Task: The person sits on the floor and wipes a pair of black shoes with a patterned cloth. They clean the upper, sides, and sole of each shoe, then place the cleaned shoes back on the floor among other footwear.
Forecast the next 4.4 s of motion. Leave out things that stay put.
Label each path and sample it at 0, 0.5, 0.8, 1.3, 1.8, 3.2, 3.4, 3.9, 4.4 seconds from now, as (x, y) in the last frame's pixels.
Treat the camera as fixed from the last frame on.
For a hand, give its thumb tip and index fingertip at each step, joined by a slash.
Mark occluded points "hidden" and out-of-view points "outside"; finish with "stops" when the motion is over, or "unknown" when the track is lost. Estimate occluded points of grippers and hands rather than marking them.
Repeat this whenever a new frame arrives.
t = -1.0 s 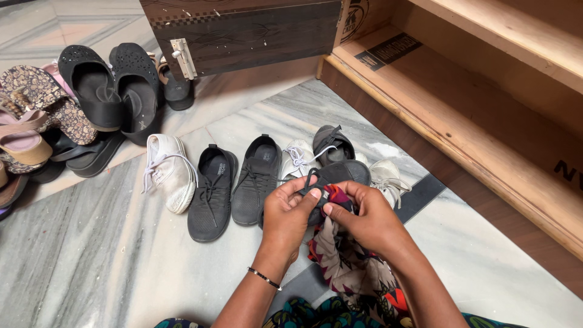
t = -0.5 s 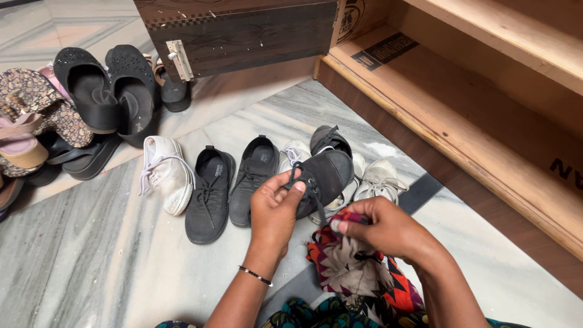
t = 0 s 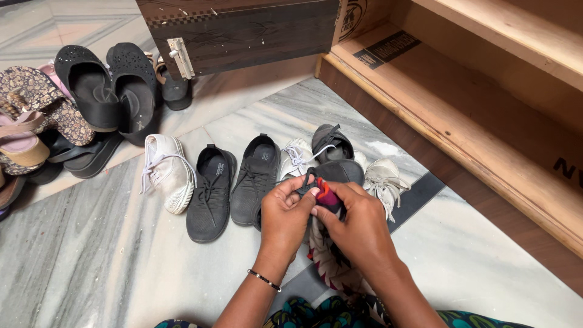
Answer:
black lace-up shoe: (317, 190) (312, 188) (311, 192) (302, 207) (306, 200) (297, 195) (298, 195) (298, 199) (301, 204)
patterned cloth: (333, 255) (343, 266) (357, 249) (348, 269) (354, 264) (350, 269) (350, 269) (358, 263) (361, 252)
left hand: (317, 191)/(313, 176) (311, 191)/(305, 176) (305, 197)/(297, 172) (327, 231)/(292, 162) (329, 224)/(301, 160) (318, 226)/(306, 153) (318, 225)/(306, 152) (316, 214)/(316, 201) (318, 209)/(319, 202)
right hand: (317, 210)/(324, 188) (322, 221)/(332, 221) (348, 193)/(348, 188) (327, 220)/(313, 191) (333, 208)/(339, 202) (332, 227)/(328, 214) (330, 228)/(339, 224) (344, 217)/(345, 215) (357, 190)/(364, 197)

